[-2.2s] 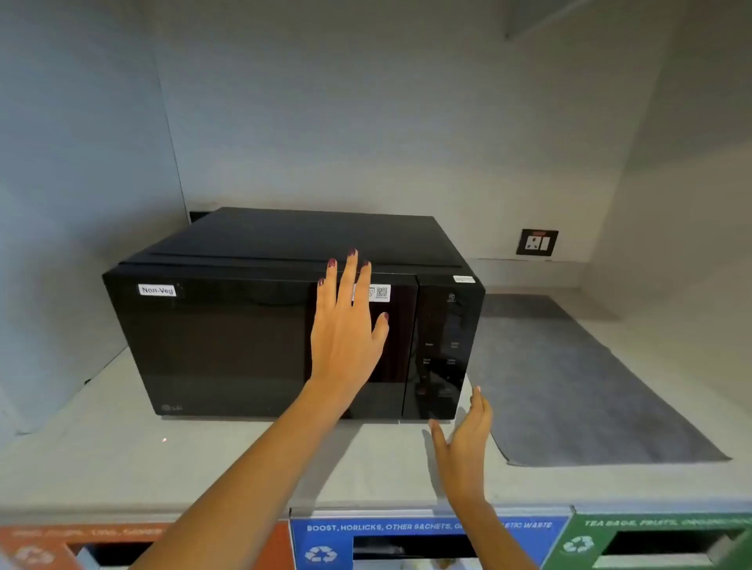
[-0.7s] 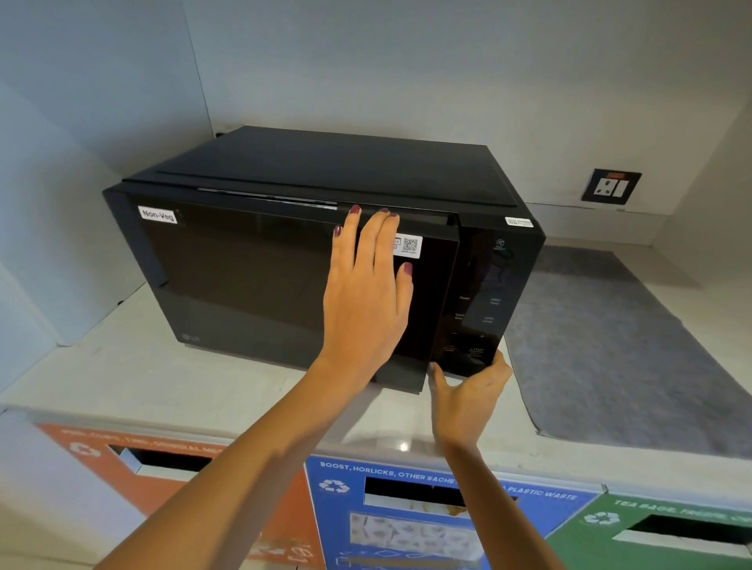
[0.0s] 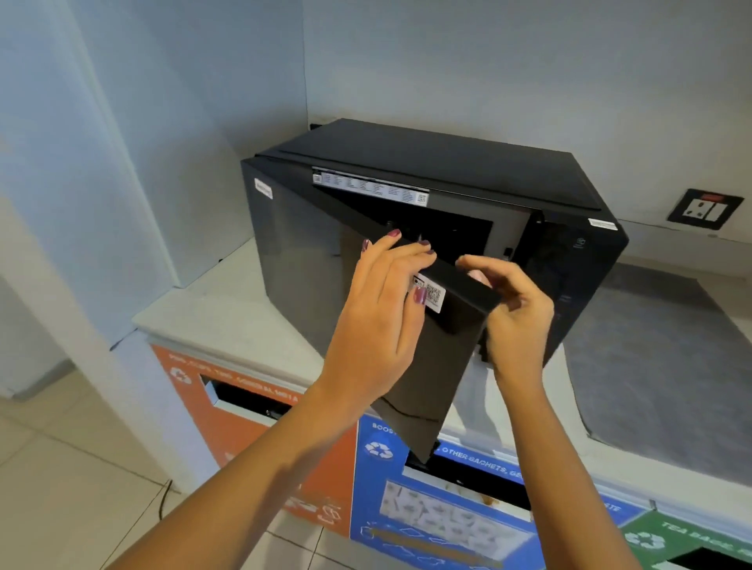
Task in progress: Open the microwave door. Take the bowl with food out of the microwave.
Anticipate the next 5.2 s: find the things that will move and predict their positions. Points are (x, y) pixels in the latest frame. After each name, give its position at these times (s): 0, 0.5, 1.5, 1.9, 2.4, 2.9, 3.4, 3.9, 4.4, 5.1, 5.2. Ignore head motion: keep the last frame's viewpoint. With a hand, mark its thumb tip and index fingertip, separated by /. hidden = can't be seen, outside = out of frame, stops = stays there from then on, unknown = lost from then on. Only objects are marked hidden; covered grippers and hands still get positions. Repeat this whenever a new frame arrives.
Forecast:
black microwave door: (348, 303) (268, 344) (183, 305) (227, 269) stops
glass bowl of orange food: hidden (386, 238) (386, 238) (386, 238) (386, 238) (386, 238) (393, 241) (395, 241) (399, 251) (470, 323) (489, 334)
left hand: (415, 282)/(427, 251) (183, 292)/(230, 305) (46, 284)/outside (131, 285)/(125, 229) (294, 313)/(301, 274) (368, 267)/(353, 229) (388, 269)/(387, 228) (392, 268)/(390, 230) (396, 283)/(397, 244) (465, 373)/(455, 289) (484, 385)/(471, 296)
right hand: (474, 278)/(470, 259) (271, 276)/(259, 233) (119, 247)/(114, 196) (215, 258)/(213, 219) (378, 299)/(377, 279) (407, 266)/(433, 239) (391, 260)/(407, 224) (391, 261)/(410, 229) (396, 280)/(422, 240) (455, 367)/(496, 317) (470, 379)/(516, 330)

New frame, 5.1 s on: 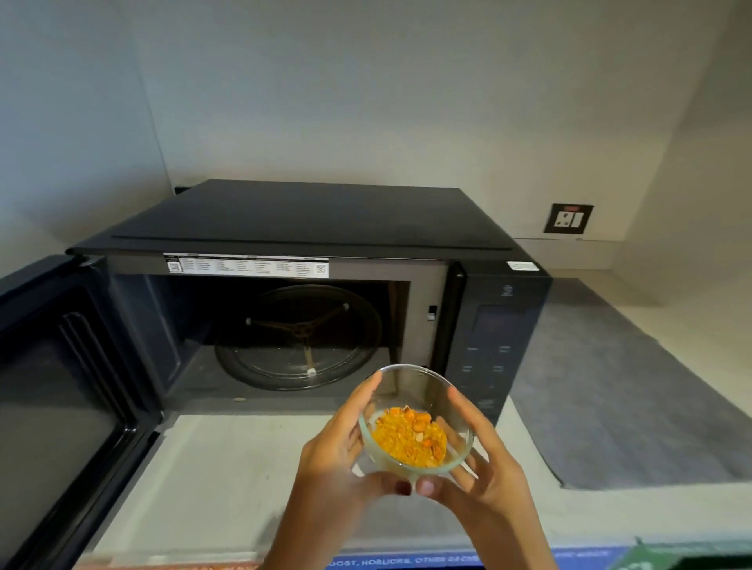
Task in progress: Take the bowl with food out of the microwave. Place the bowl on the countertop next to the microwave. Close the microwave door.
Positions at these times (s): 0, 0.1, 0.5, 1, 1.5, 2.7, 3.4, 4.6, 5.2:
black microwave door: (47, 423) (47, 423) (47, 423) (47, 423) (47, 423) (47, 423) (47, 423) (47, 423) outside
glass bowl of orange food: (415, 423) (442, 432) (562, 450) (628, 429) (628, 377) (594, 351) stops
left hand: (426, 493)/(386, 381) (453, 505)/(407, 384) (563, 525)/(516, 395) (622, 483)/(583, 379) (625, 411)/(580, 337) (600, 377)/(558, 326) (616, 386)/(609, 349) outside unknown
right hand: (411, 488)/(441, 398) (433, 494)/(468, 409) (557, 543)/(584, 434) (623, 487)/(658, 416) (630, 417)/(650, 368) (600, 378)/(619, 337) (650, 419)/(660, 393) outside outside

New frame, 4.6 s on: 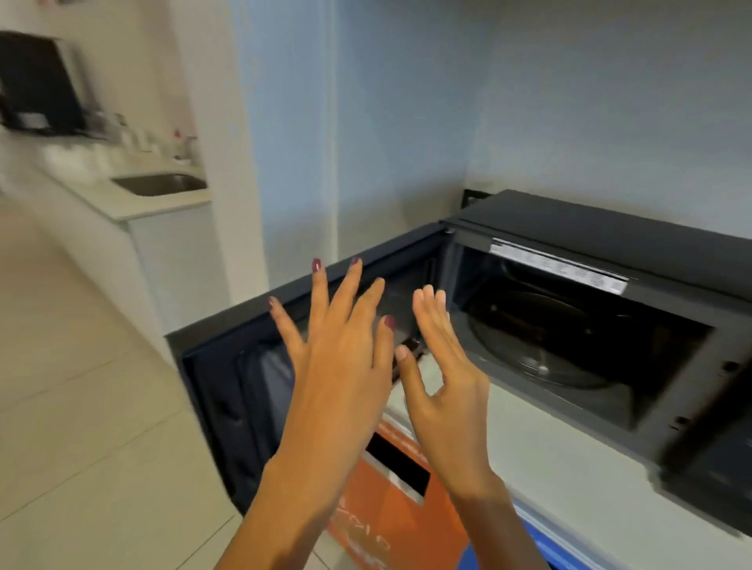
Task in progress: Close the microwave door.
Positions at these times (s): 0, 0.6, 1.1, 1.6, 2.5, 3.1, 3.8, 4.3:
black microwave door: (335, 358) (338, 336) (385, 394) (517, 415) (547, 347) (548, 335) stops
left hand: (385, 309)/(383, 268) (294, 314)/(290, 264) (407, 334)/(404, 298) (598, 364)/(553, 289) (628, 323)/(642, 276) (625, 314)/(637, 273) (623, 309)/(632, 275) (624, 308)/(633, 276)
right hand: (401, 346)/(420, 293) (317, 311)/(302, 285) (399, 322)/(386, 313) (584, 361)/(547, 344) (703, 374)/(713, 327) (706, 332)/(740, 291) (687, 335)/(722, 307) (685, 334)/(722, 306)

